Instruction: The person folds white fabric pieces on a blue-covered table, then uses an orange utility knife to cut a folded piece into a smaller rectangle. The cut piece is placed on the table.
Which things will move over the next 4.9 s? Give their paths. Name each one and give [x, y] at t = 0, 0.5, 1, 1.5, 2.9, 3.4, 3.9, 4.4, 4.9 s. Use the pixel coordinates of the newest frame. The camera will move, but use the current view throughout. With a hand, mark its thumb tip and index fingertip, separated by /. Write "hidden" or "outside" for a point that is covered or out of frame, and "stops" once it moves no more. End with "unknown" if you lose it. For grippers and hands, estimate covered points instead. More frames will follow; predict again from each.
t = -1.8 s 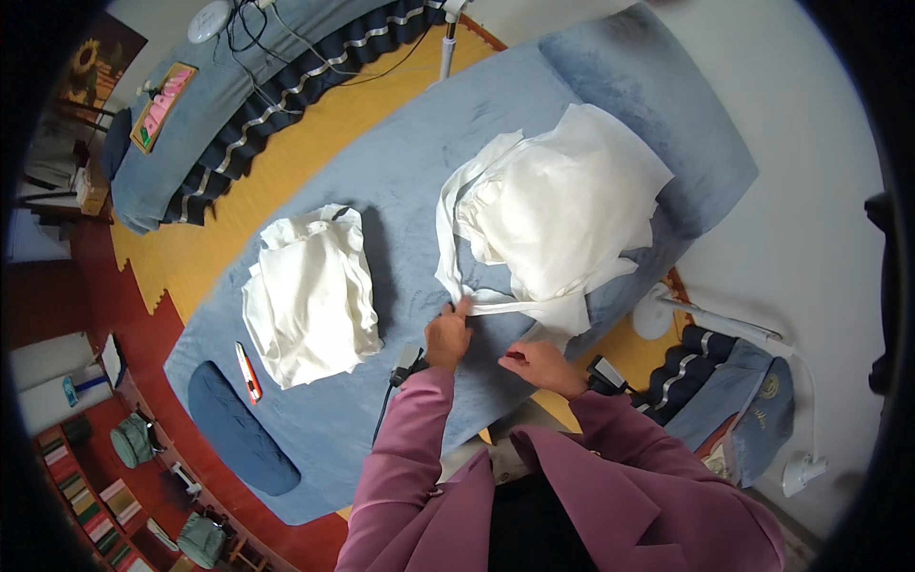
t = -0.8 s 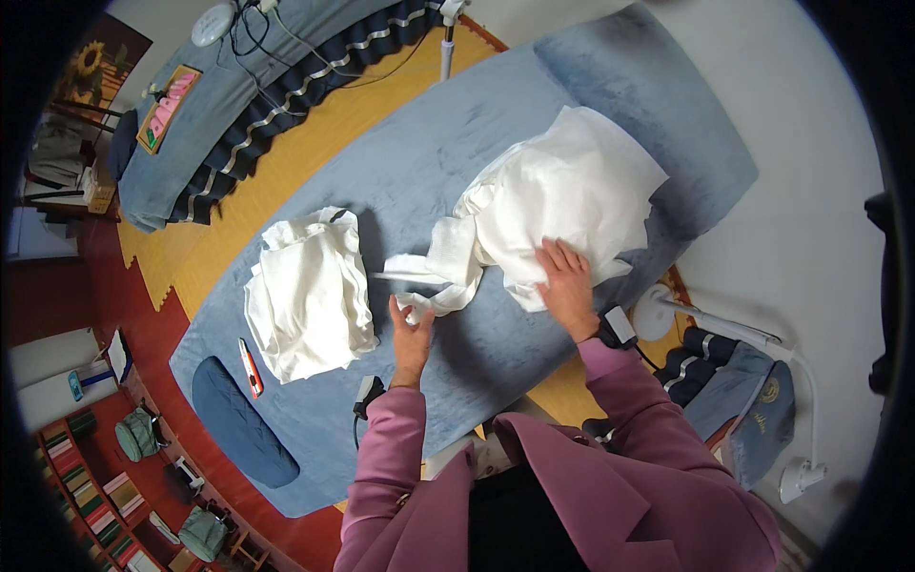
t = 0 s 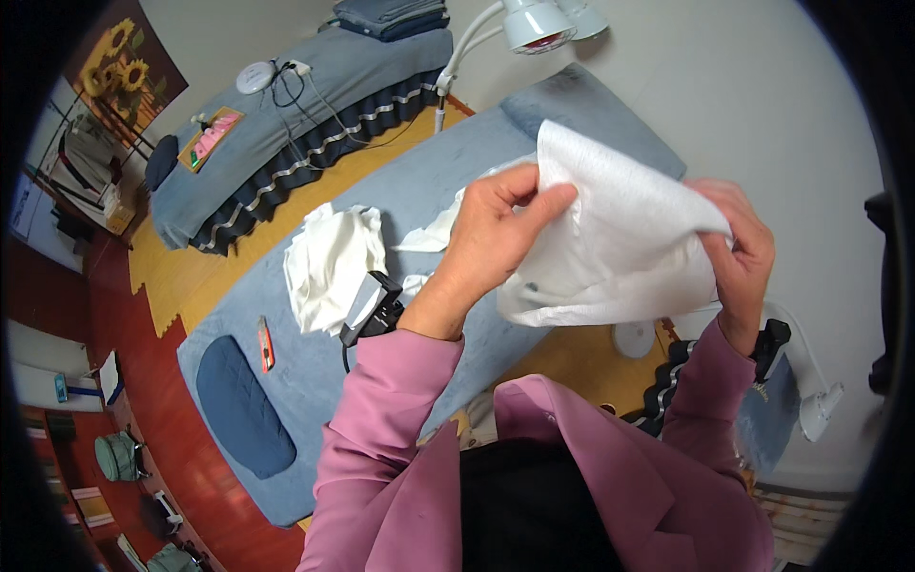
large white fabric sheet: [615, 236] [416, 319] [424, 380] [444, 396] [403, 402] [427, 403] [352, 414] [321, 515] [216, 477]
small white fabric piece: hidden hidden hidden hidden [461, 326] [453, 374] stops
left hand: [564, 192]/[562, 183] [330, 290]/[351, 277] [393, 457]/[392, 439] [393, 475]/[404, 465] [356, 497]/[361, 460] [407, 466]/[424, 449] [286, 501]/[283, 486] outside [118, 504]/[122, 498]
right hand: [696, 222]/[695, 197] [515, 289]/[465, 271] [412, 390]/[380, 388] [435, 389]/[402, 423] [493, 428]/[458, 417] [477, 404]/[467, 401] [404, 356]/[401, 355] [363, 393]/[363, 398] [163, 359]/[163, 356]

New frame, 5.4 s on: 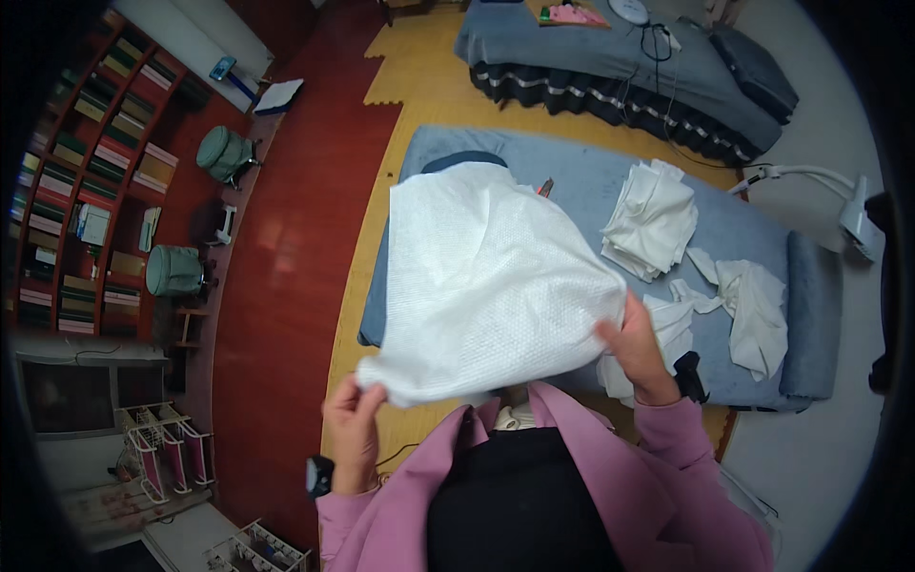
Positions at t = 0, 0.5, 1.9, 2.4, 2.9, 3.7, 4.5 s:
large white fabric sheet: [486, 286] [486, 311] [408, 253] [414, 245] [469, 173] [485, 297] [488, 303]
left hand: [378, 384]/[378, 379] [430, 395]/[433, 392] [319, 209]/[334, 169] [278, 217]/[276, 178] [303, 259]/[301, 234] [468, 410]/[469, 401] [444, 397]/[448, 386]
right hand: [589, 321]/[587, 278] [574, 360]/[567, 350] [522, 191]/[513, 189] [499, 138]/[480, 149] [632, 149]/[626, 129] [568, 376]/[574, 382] [560, 359]/[563, 368]

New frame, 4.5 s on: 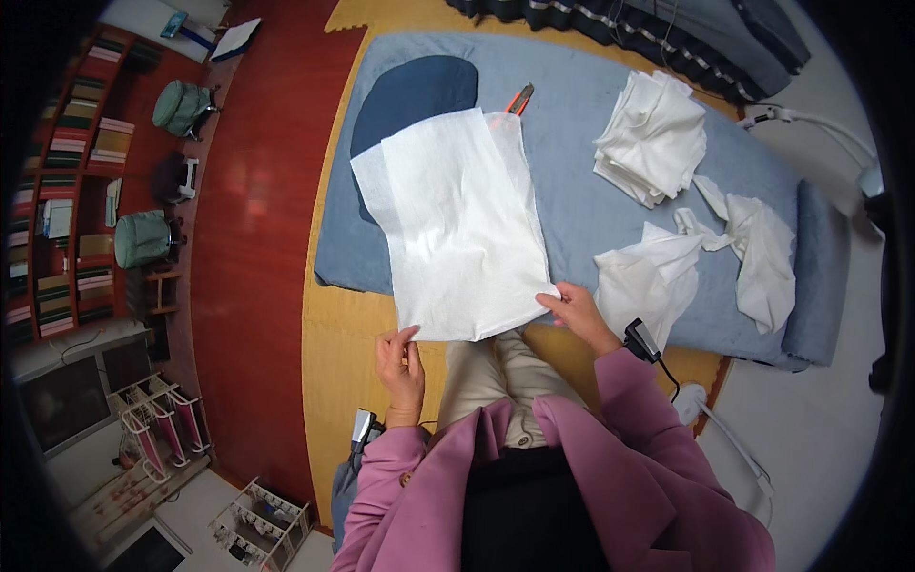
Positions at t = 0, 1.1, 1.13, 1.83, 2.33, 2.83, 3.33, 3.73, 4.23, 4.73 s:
orange utility knife: [519, 102] [519, 102] [519, 102] [519, 102] [519, 102] [519, 102] [519, 102] [519, 102] [510, 101] [514, 185]
large white fabric sheet: [457, 229] [472, 124] [467, 109] [511, 25] [489, 194] [388, 225] [233, 157] [403, 167] stops
left hand: [409, 345]/[413, 332] [243, 88]/[249, 85] [236, 78]/[240, 74] outside [300, 140]/[309, 132] [261, 196]/[267, 189] [191, 29]/[198, 23] [416, 79]/[415, 73] [433, 245]/[432, 253] [458, 213]/[461, 218]
right hand: [547, 295]/[550, 305] [624, 34]/[632, 20] [631, 24]/[641, 10] [703, 12]/[695, 1] [506, 353]/[501, 340] [324, 317]/[324, 316] [300, 202]/[290, 211] [456, 219]/[457, 226] [504, 133]/[514, 141] [520, 235]/[520, 248]

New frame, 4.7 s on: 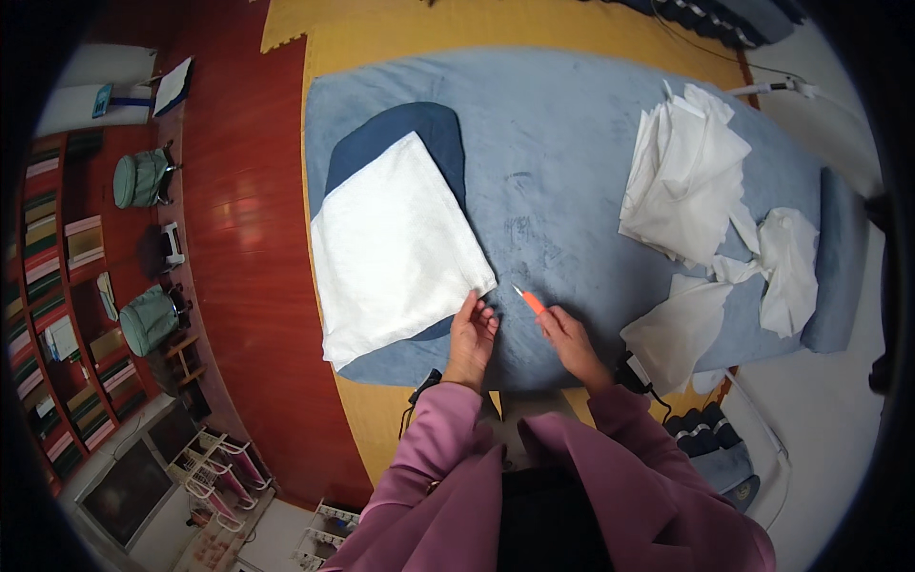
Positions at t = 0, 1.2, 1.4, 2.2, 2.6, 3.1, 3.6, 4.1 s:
orange utility knife: [535, 305] [522, 343] [522, 347] [527, 345] [521, 338] [529, 332] [529, 325] [529, 325]
left hand: [470, 292]/[474, 297] [459, 298]/[462, 312] [457, 297]/[459, 312] [459, 295]/[463, 309] [465, 287]/[472, 289] [461, 284]/[464, 295] stops
right hand: [542, 316]/[543, 324] [508, 352]/[516, 341] [509, 358]/[516, 346] [513, 352]/[520, 338] [511, 348]/[517, 335] [520, 341]/[524, 331] [518, 336]/[522, 327] [519, 334]/[522, 329]

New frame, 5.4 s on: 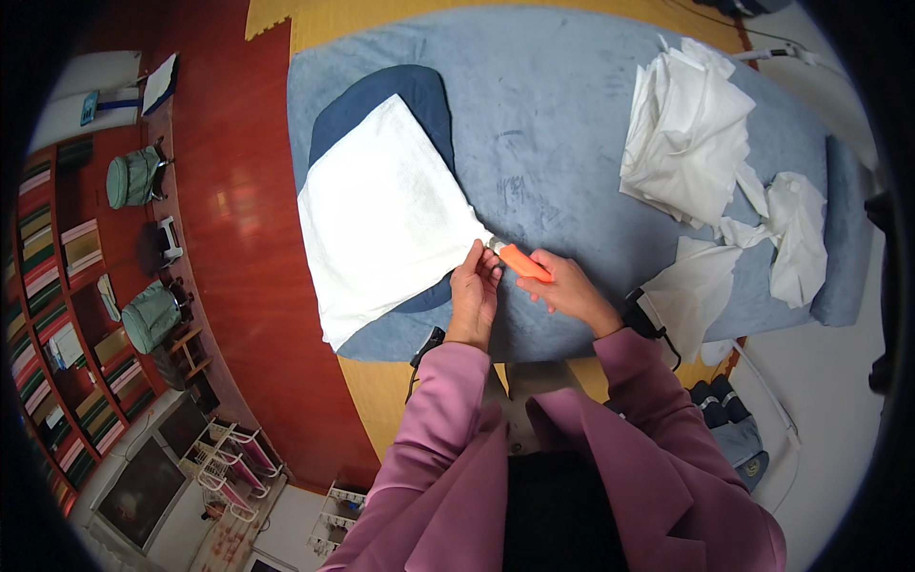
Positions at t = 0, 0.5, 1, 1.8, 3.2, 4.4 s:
orange utility knife: [520, 262] [527, 292] [647, 230] [512, 276] [518, 308] [509, 328]
large white fabric sheet: [386, 219] [385, 225] [381, 236] [387, 249] [387, 261] [387, 261]
left hand: [475, 241]/[482, 245] [475, 278]/[476, 286] [452, 313]/[450, 319] [469, 327]/[458, 320] [536, 346]/[535, 324] [505, 310]/[504, 330]
right hand: [520, 282]/[527, 275] [528, 310]/[547, 307] [626, 244]/[619, 252] [489, 305]/[493, 304] [519, 357]/[525, 321] [511, 369]/[519, 336]

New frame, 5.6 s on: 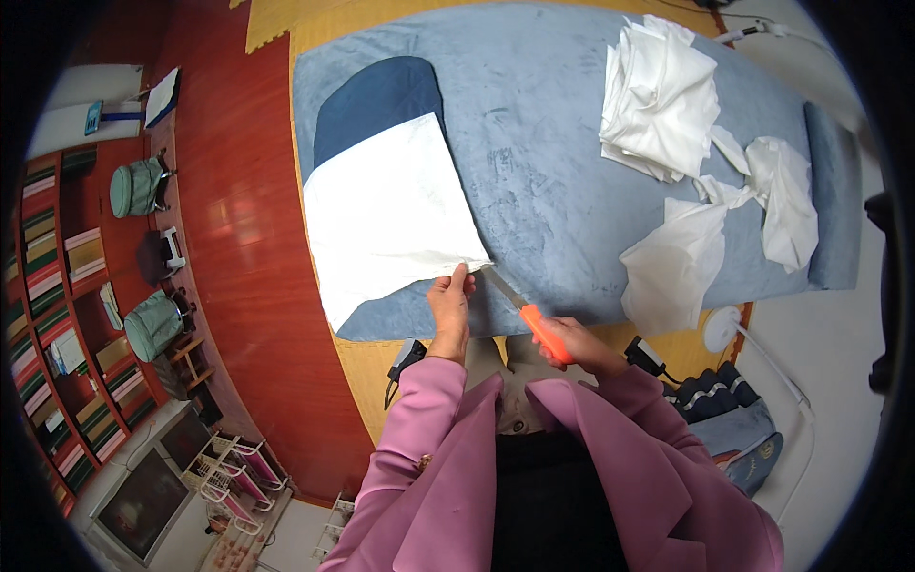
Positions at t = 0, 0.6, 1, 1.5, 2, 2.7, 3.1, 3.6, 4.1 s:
orange utility knife: [536, 325] [529, 328] [520, 322] [515, 320] [511, 307] [522, 318] [532, 321] [534, 324] [534, 297]
large white fabric sheet: [389, 219] [389, 217] [389, 217] [390, 214] [391, 217] [393, 225] [394, 226] [394, 230] [402, 236]
left hand: [462, 263]/[466, 274] [458, 270]/[460, 281] [458, 271]/[461, 284] [457, 272]/[462, 281] [465, 268]/[469, 273] [475, 283]/[468, 306] [477, 292]/[470, 311] [480, 298]/[474, 312] [481, 308]/[481, 315]
right hand: [541, 315]/[536, 341] [532, 316]/[525, 345] [522, 309]/[514, 337] [517, 311]/[512, 336] [512, 297]/[504, 317] [518, 313]/[523, 340] [530, 319]/[537, 344] [528, 318]/[531, 347] [524, 278]/[525, 308]

